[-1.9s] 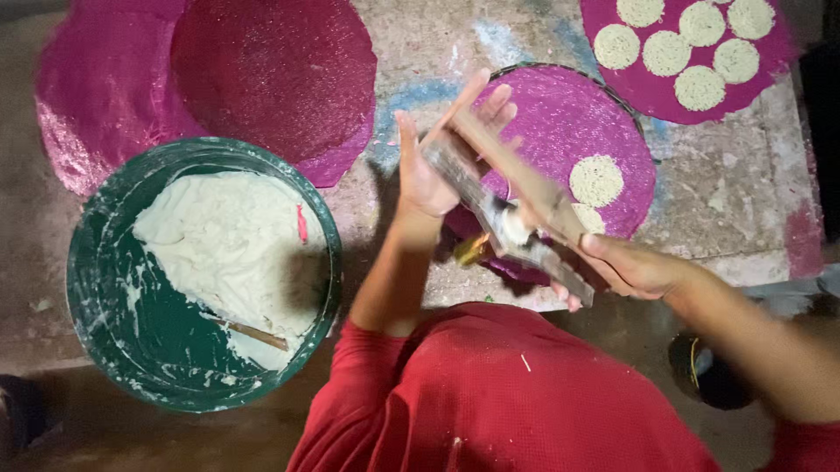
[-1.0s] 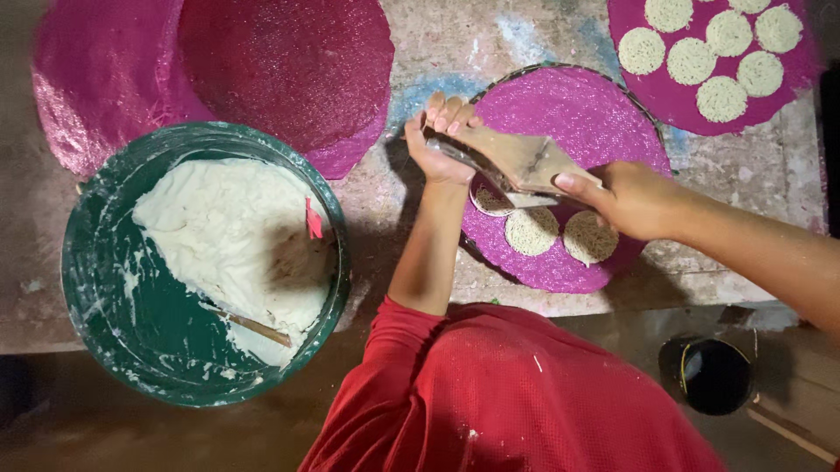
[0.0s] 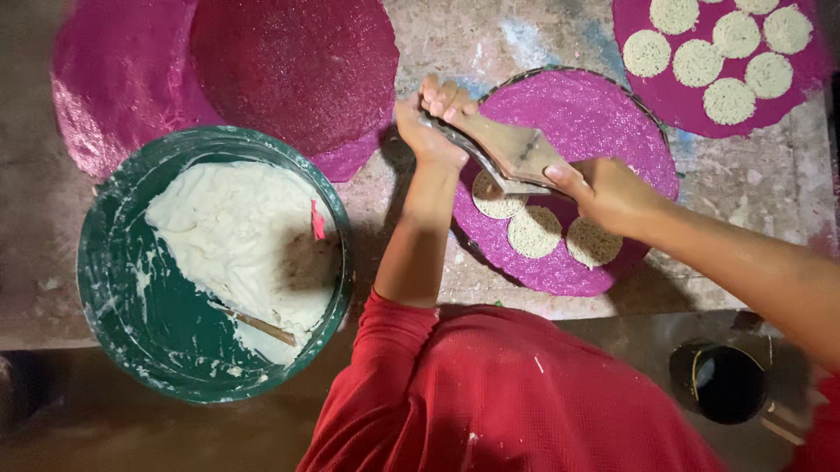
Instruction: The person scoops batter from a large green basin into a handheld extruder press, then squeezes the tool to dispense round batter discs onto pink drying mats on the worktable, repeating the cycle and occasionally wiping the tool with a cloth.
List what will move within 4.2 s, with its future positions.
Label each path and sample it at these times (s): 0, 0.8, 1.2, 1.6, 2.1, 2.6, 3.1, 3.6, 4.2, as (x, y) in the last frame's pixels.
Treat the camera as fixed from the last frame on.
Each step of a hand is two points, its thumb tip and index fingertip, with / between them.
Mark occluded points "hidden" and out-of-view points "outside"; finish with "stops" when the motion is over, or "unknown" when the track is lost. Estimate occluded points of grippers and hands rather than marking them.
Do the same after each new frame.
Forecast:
wooden extruder press with brass cylinder: (514, 157) (704, 161) (741, 192) (542, 394) (362, 465) (119, 323) (50, 342) (53, 338) (75, 329)
thin white ring mold: (499, 194) (499, 195) (510, 141) (494, 112) stops
wooden-handled batter knife: (252, 321) (252, 321) (252, 321) (252, 321) (252, 321) (252, 321) (252, 321) (211, 311) hidden
left hand: (417, 89)/(430, 100) (495, 228)/(505, 152) (548, 188)/(569, 87) (563, 454)/(588, 417) outside/(292, 452) (173, 349)/(171, 333) (88, 332)/(40, 331) (81, 320)/(6, 323) (103, 312)/(50, 315)
right hand: (555, 166)/(576, 203) (736, 236)/(670, 221) (710, 262)/(686, 248) (597, 384)/(592, 318) (443, 462)/(431, 428) (98, 256)/(46, 211) (106, 334)/(53, 322) (233, 328)/(241, 304) (186, 267)/(191, 265)

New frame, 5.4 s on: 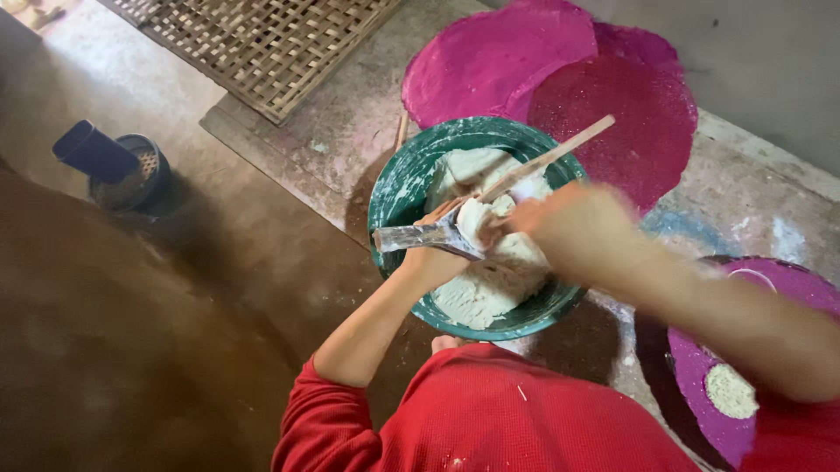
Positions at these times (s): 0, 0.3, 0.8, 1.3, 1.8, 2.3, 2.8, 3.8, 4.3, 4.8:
wooden extruder press with brass cylinder: (470, 220) (452, 216) (472, 224) (455, 205) (415, 181) (418, 175) (579, 248) outside outside outside
thin white ring mold: (751, 287) (751, 287) (751, 287) (751, 287) (751, 287) (751, 287) (751, 287) (751, 287) (751, 287) (717, 355)
wooden-handled batter knife: (499, 223) (500, 229) (484, 220) (469, 211) (456, 204) (463, 215) (454, 247) (437, 307) stops
round woven tray with pink mat: (768, 361) (768, 361) (768, 361) (768, 361) (768, 361) (768, 361) (768, 361) (768, 361) (787, 402) (781, 397)
left hand: (488, 254)/(480, 209) (471, 241)/(468, 217) (479, 248)/(482, 199) (470, 228)/(466, 192) (431, 193)/(411, 161) (431, 189)/(404, 156) (532, 300)/(557, 282) outside (713, 343)/(716, 319) (694, 392)/(721, 377)
right hand: (538, 237)/(537, 234) (572, 244)/(555, 226) (496, 246)/(493, 234) (491, 231)/(488, 216) (482, 234)/(465, 195) (491, 237)/(480, 209) (677, 249)/(680, 162) outside outside outside

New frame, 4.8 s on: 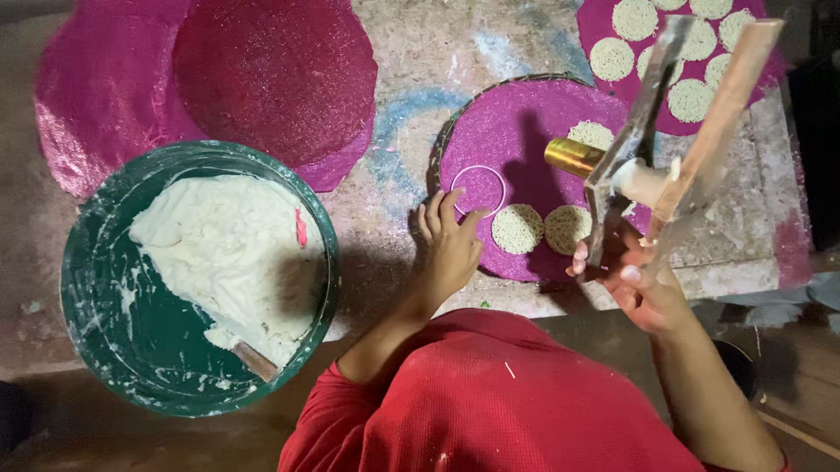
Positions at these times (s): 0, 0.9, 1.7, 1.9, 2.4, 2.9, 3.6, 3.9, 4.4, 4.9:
wooden extruder press with brass cylinder: (637, 177) (475, 156) (470, 152) (474, 162) (485, 150) (578, 137) (757, 207) (794, 245) (665, 194) (560, 161)
thin white ring mold: (478, 191) (473, 189) (473, 189) (473, 189) (473, 189) (476, 190) (534, 181) (547, 183) stops
left hand: (477, 238)/(484, 212) (365, 110)/(377, 110) (369, 90)/(384, 97) (385, 107)/(398, 113) (393, 93)/(404, 99) (476, 222)/(461, 139) (525, 218)/(531, 130) (543, 216)/(562, 135) (581, 142)/(575, 104) (450, 99)/(482, 116)
right hand: (627, 272)/(599, 221) (516, 167)/(542, 206) (503, 170)/(524, 194) (513, 172)/(534, 214) (521, 164)/(544, 187) (625, 204)/(583, 202) (775, 280)/(717, 244) (808, 319)/(750, 271) (705, 241)/(662, 264) (606, 170)/(617, 202)

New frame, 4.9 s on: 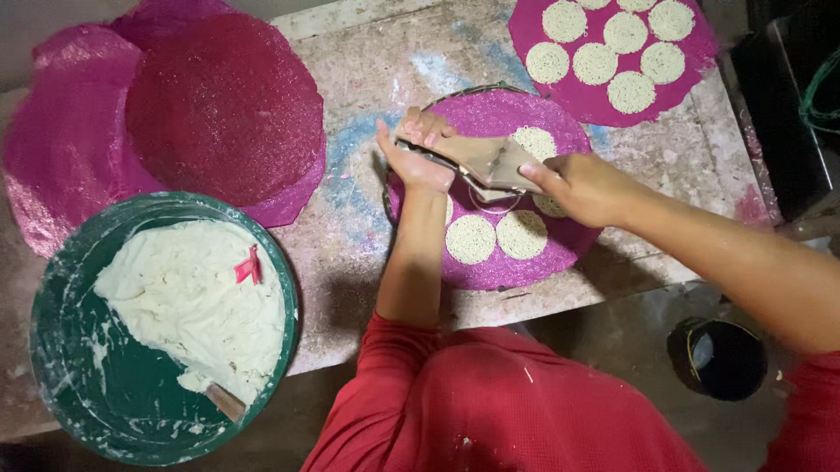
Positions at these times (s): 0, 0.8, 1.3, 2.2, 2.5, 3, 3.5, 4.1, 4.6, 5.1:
wooden extruder press with brass cylinder: (488, 164) (490, 169) (622, 146) (687, 196) (677, 192) (672, 186) (688, 193) (680, 202) (691, 203) (480, 259)
left hand: (377, 118)/(408, 131) (389, 125)/(419, 135) (469, 195)/(474, 153) (477, 237)/(463, 197) (490, 244)/(476, 207) (485, 226)/(471, 185) (486, 203)/(473, 168) (524, 211)/(528, 200) (500, 216)/(520, 195) (463, 304)/(452, 230)
right hand: (527, 167)/(551, 197) (537, 167)/(557, 200) (678, 181)/(650, 222) (717, 254)/(658, 250) (710, 247)/(652, 244) (703, 243)/(646, 244) (714, 251)/(650, 256) (699, 264)/(649, 258) (704, 266)/(650, 263) (532, 303)/(536, 273)

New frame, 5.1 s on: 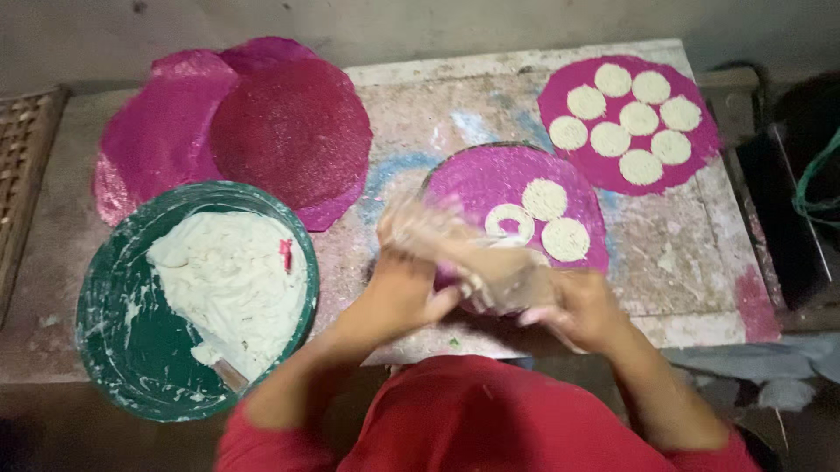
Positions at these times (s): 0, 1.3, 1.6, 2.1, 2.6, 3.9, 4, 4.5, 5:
wooden extruder press with brass cylinder: (488, 266) (62, 318) (64, 339) (70, 347) (78, 342) (75, 292) (74, 295) (91, 307) (127, 320)
wooden-handled batter knife: (222, 366) (222, 366) (192, 335) (219, 336) (250, 337) (176, 314) (187, 288) (188, 282) (152, 308)
left hand: (468, 298)/(468, 231) (108, 332)/(108, 317) (107, 333)/(70, 321) (102, 336)/(72, 331) (115, 328)/(62, 316) (113, 297)/(79, 285) (115, 296)/(87, 285) (115, 293)/(43, 273) (150, 326)/(144, 312)
right hand: (529, 316)/(537, 294) (198, 296)/(198, 267) (211, 342)/(224, 336) (208, 310)/(191, 300) (253, 323)/(244, 330) (189, 316)/(152, 298) (195, 297)/(163, 283) (169, 280)/(174, 277) (141, 300)/(132, 296)

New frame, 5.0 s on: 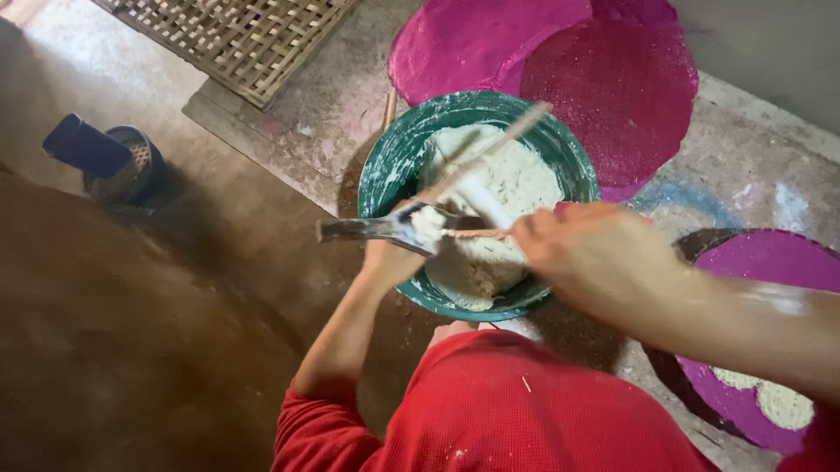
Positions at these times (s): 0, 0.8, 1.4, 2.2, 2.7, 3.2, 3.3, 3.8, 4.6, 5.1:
wooden extruder press with brass cylinder: (427, 216) (397, 173) (682, 297) outside outside outside outside outside outside outside
thin white ring mold: (797, 356) (797, 356) (797, 356) (797, 356) (797, 356) (797, 356) (797, 356) (797, 356) (813, 379) (773, 303)
wooden-handled batter knife: (483, 233) (450, 209) (429, 280) stops
round woven tray with pink mat: (774, 338) (774, 338) (774, 338) (774, 338) (774, 338) (774, 338) (774, 338) (774, 338) (774, 338) (759, 369)
left hand: (443, 235)/(441, 217) (410, 189)/(385, 157) (614, 345)/(646, 313) outside outside outside outside outside/(839, 311) (797, 408)/outside (740, 278)/(756, 252)
right hand: (542, 245)/(532, 234) (479, 232)/(465, 205) outside/(781, 187) outside outside outside outside outside outside outside

